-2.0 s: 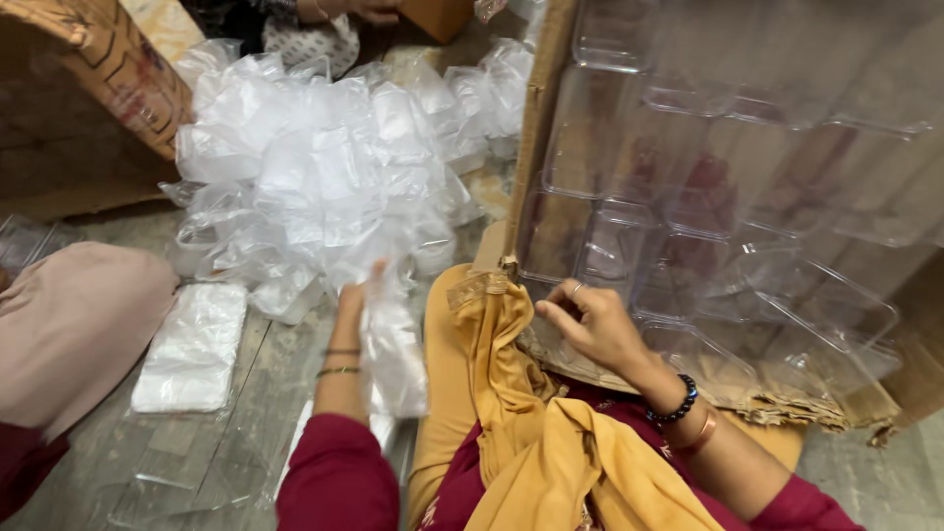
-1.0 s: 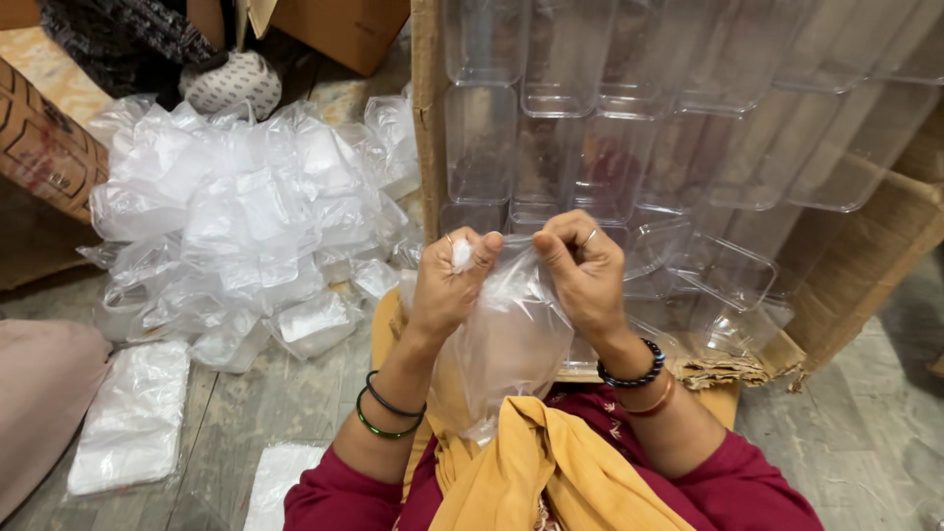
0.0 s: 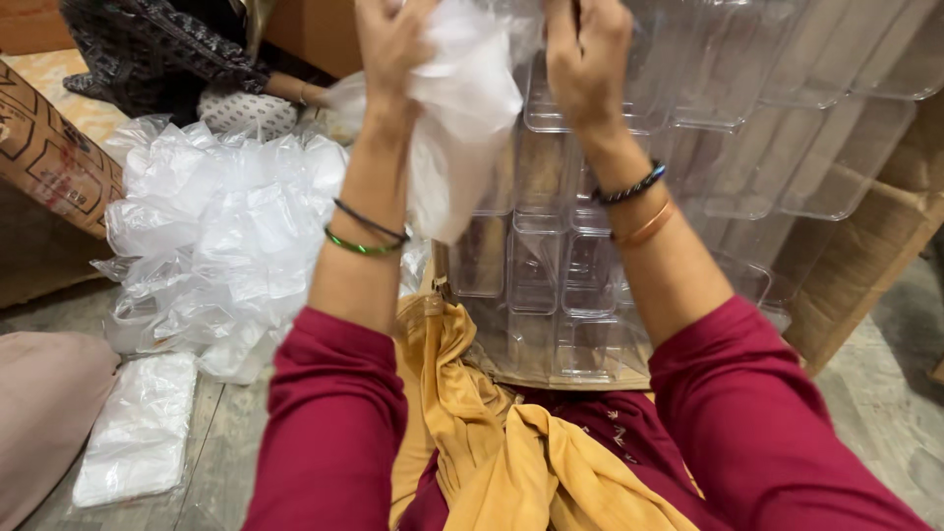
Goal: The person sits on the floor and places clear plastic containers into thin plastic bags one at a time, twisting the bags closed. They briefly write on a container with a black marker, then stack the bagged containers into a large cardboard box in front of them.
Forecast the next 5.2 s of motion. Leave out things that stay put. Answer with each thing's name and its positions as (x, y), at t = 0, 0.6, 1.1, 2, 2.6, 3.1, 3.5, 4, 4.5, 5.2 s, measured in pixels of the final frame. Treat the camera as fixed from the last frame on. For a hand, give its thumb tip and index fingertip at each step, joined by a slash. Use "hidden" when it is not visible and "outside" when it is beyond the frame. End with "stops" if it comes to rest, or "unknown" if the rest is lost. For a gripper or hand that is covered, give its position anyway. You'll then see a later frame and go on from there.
bunch of thin plastic bags: (457, 125) (457, 246) (394, 444) (427, 336) (466, 357) (449, 224) (458, 232) (455, 385) (433, 441) (351, 476)
clear plastic container: (494, 30) (492, 134) (497, 378) hidden hidden hidden hidden hidden hidden hidden
clear plastic container: hidden hidden hidden hidden (487, 62) (479, 136) (472, 170) (479, 324) (455, 387) (415, 397)
left hand: outside/(441, 6) (458, 126)/(455, 98) (426, 335)/(446, 332) (410, 259)/(410, 232) (487, 271)/(481, 289) (432, 144)/(431, 111) (426, 132)/(430, 151) (447, 294)/(453, 293) (428, 366)/(453, 361) (357, 374)/(388, 364)
right hand: outside/(553, 32) (534, 88)/(540, 114) (459, 280)/(469, 281) (449, 284)/(447, 261) (529, 251)/(516, 272) (514, 120)/(514, 119) (516, 124)/(515, 136) (513, 300)/(512, 306) (474, 352)/(472, 352) (418, 317)/(424, 318)

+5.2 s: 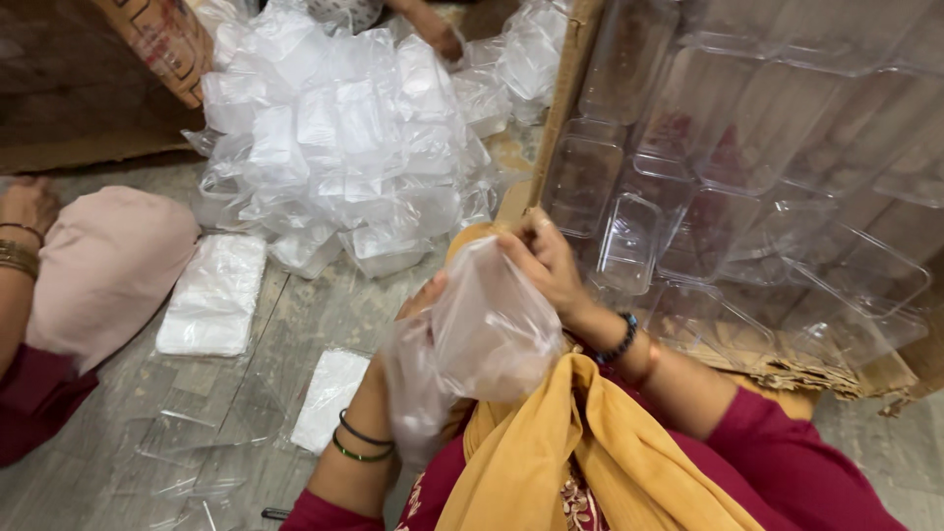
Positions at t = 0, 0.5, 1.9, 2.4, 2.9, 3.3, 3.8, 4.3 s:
bunch of thin plastic bags: (417, 383) (391, 377) (550, 314) (539, 275) (640, 80) (580, 218) (533, 293) (532, 303)
clear plastic container: (494, 324) (350, 320) (409, 232) stops
clear plastic container: hidden hidden hidden hidden outside (680, 122) (610, 221) (618, 252)
left hand: (437, 291)/(465, 287) (337, 278)/(367, 266) (564, 248)/(554, 259) (547, 181)/(565, 174) unknown
right hand: (503, 247)/(508, 249) (481, 287)/(488, 274) (610, 241)/(606, 248) (667, 213)/(664, 207) outside (731, 105)/(721, 132) (658, 217)/(659, 212) (672, 231)/(668, 206)

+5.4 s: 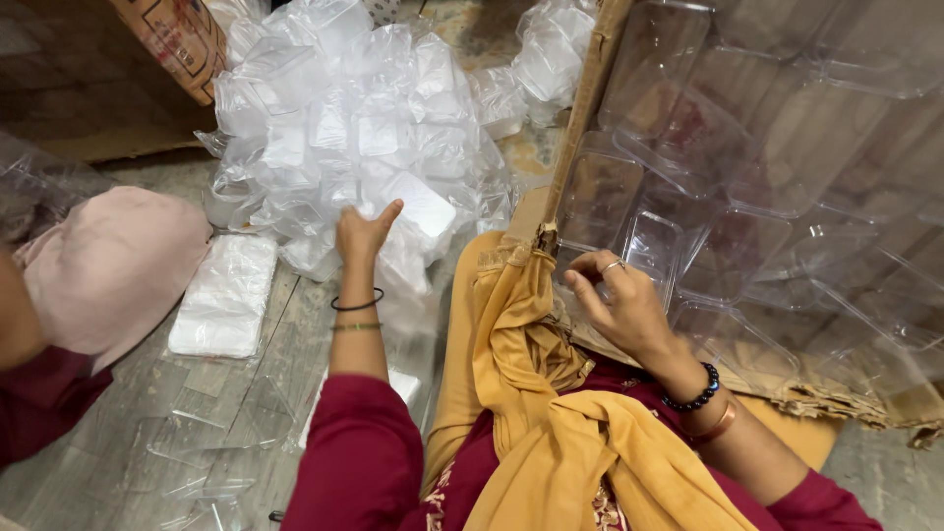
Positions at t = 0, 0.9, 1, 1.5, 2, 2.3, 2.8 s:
bunch of thin plastic bags: (401, 288) (617, 325) (612, 307) (754, 107) (625, 255) (495, 371) (398, 293)
clear plastic container: (413, 214) (397, 240) (397, 240) (397, 240) (397, 240) (397, 240) hidden
clear plastic container: hidden hidden hidden outside (786, 166) (636, 328) (380, 198)
left hand: (392, 193)/(358, 206) (628, 227)/(623, 259) (625, 193)/(631, 226) outside (736, 128)/(754, 116) (581, 297)/(601, 281) (376, 197)/(363, 228)
right hand: (570, 275)/(576, 266) (717, 237)/(707, 253) (759, 228)/(753, 229) outside (873, 137)/(878, 94) (643, 209)/(635, 222) (607, 253)/(615, 253)

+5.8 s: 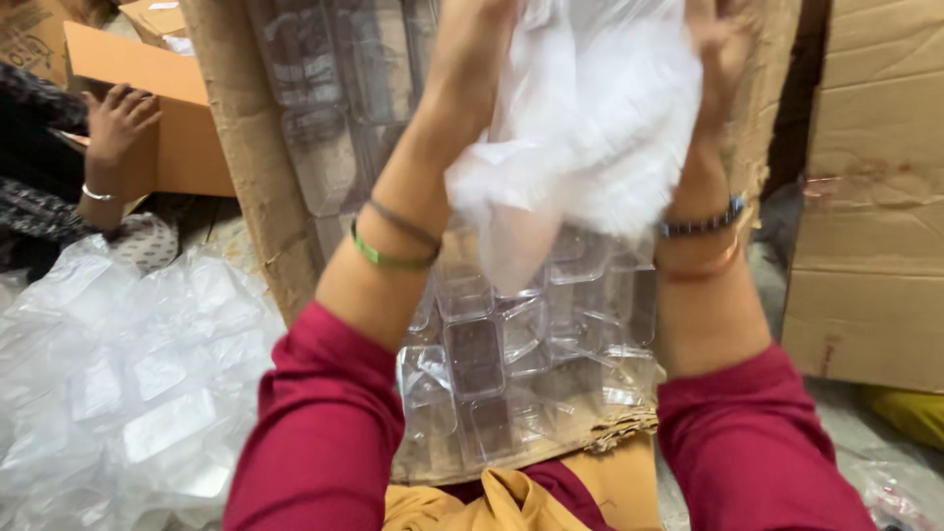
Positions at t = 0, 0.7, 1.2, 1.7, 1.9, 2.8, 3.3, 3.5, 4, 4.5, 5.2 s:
bunch of thin plastic bags: (546, 162) (362, 495) outside outside outside (398, 492) (417, 517) outside (431, 519) (388, 526) (202, 513)
clear plastic container: (605, 66) (436, 462) (160, 450) (203, 485) (204, 495) outside stops
clear plastic container: hidden hidden hidden (602, 201) (502, 364) (473, 525) (473, 525) (473, 525) (513, 490) (451, 529) (131, 397)
left hand: outside/(540, 13) (387, 384)/(418, 366) (160, 471)/(179, 449) (189, 495)/(151, 528) (144, 483)/(148, 495) (459, 416)/(452, 385) (465, 442)/(462, 474) (435, 509)/(447, 515) (479, 502)/(490, 475) (460, 467)/(487, 478) (117, 390)/(157, 401)
right hand: (697, 11)/(697, 14) (430, 323)/(447, 329) unknown

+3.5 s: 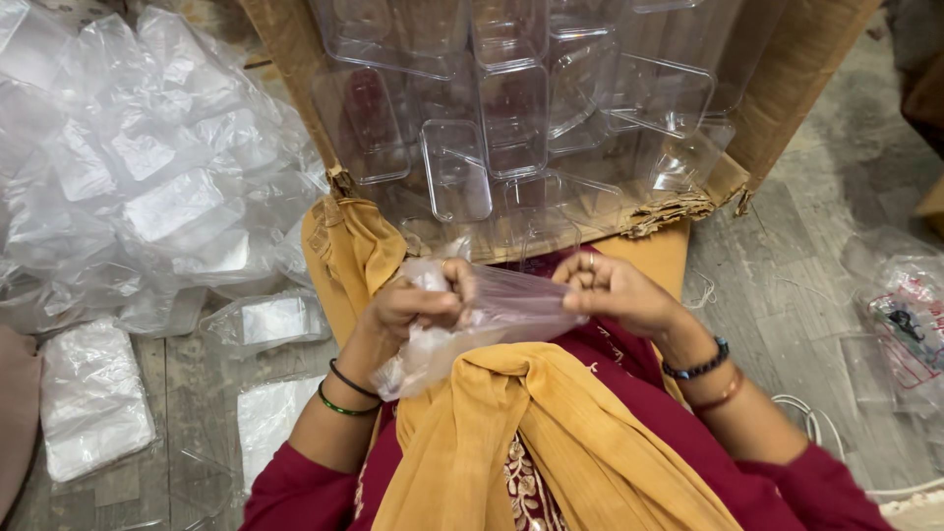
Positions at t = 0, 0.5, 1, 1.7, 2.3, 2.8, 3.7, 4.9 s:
bunch of thin plastic bags: (465, 317) (453, 299) (415, 301) (233, 289) (296, 204) (404, 210) (449, 238) (457, 206)
clear plastic container: (538, 243) (547, 264) (498, 281) (106, 162) hidden hidden hidden hidden
left hand: (466, 280)/(477, 287) (499, 286)/(510, 265) (484, 252)/(510, 263) (95, 164)/(149, 182) (174, 167)/(178, 116) (397, 128)/(392, 110) (449, 118)/(475, 142) (412, 52)/(435, 75)
right hand: (566, 283)/(560, 281) (580, 242)/(579, 257) (564, 234)/(547, 214) (413, 261)/(432, 255) (351, 222)/(346, 176) (447, 129)/(445, 113) (532, 113)/(531, 130) (586, 56)/(587, 57)

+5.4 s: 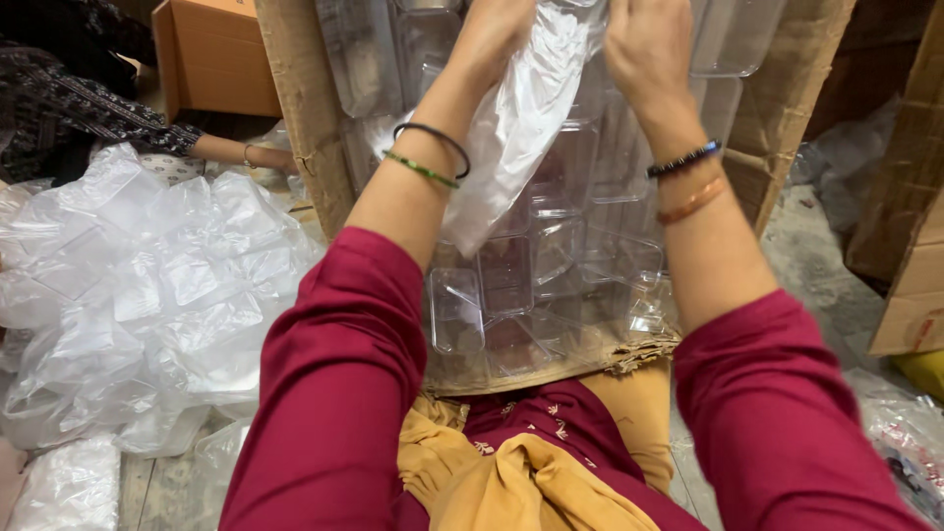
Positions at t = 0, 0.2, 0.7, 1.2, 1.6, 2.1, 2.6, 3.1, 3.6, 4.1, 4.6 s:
bunch of thin plastic bags: (524, 125) (520, 149) (474, 263) (251, 448) (231, 406) (396, 291) (458, 306) (490, 318) (624, 120) (555, 224) (412, 362)
clear plastic container: (568, 22) (587, 45) (523, 156) (227, 318) (167, 321) hidden hidden hidden hidden hidden hidden
clear plastic container: hidden hidden hidden hidden hidden hidden hidden hidden (646, 24) (577, 132) (440, 280)
right hand: outside/(624, 3) (645, 14)/(635, 40) (595, 74)/(601, 91) (515, 210)/(532, 209) (570, 176)/(580, 177) (445, 251)/(441, 235) (500, 246)/(499, 248) (568, 217)/(562, 227) outside (654, 77)/(653, 68) (496, 212)/(491, 193)

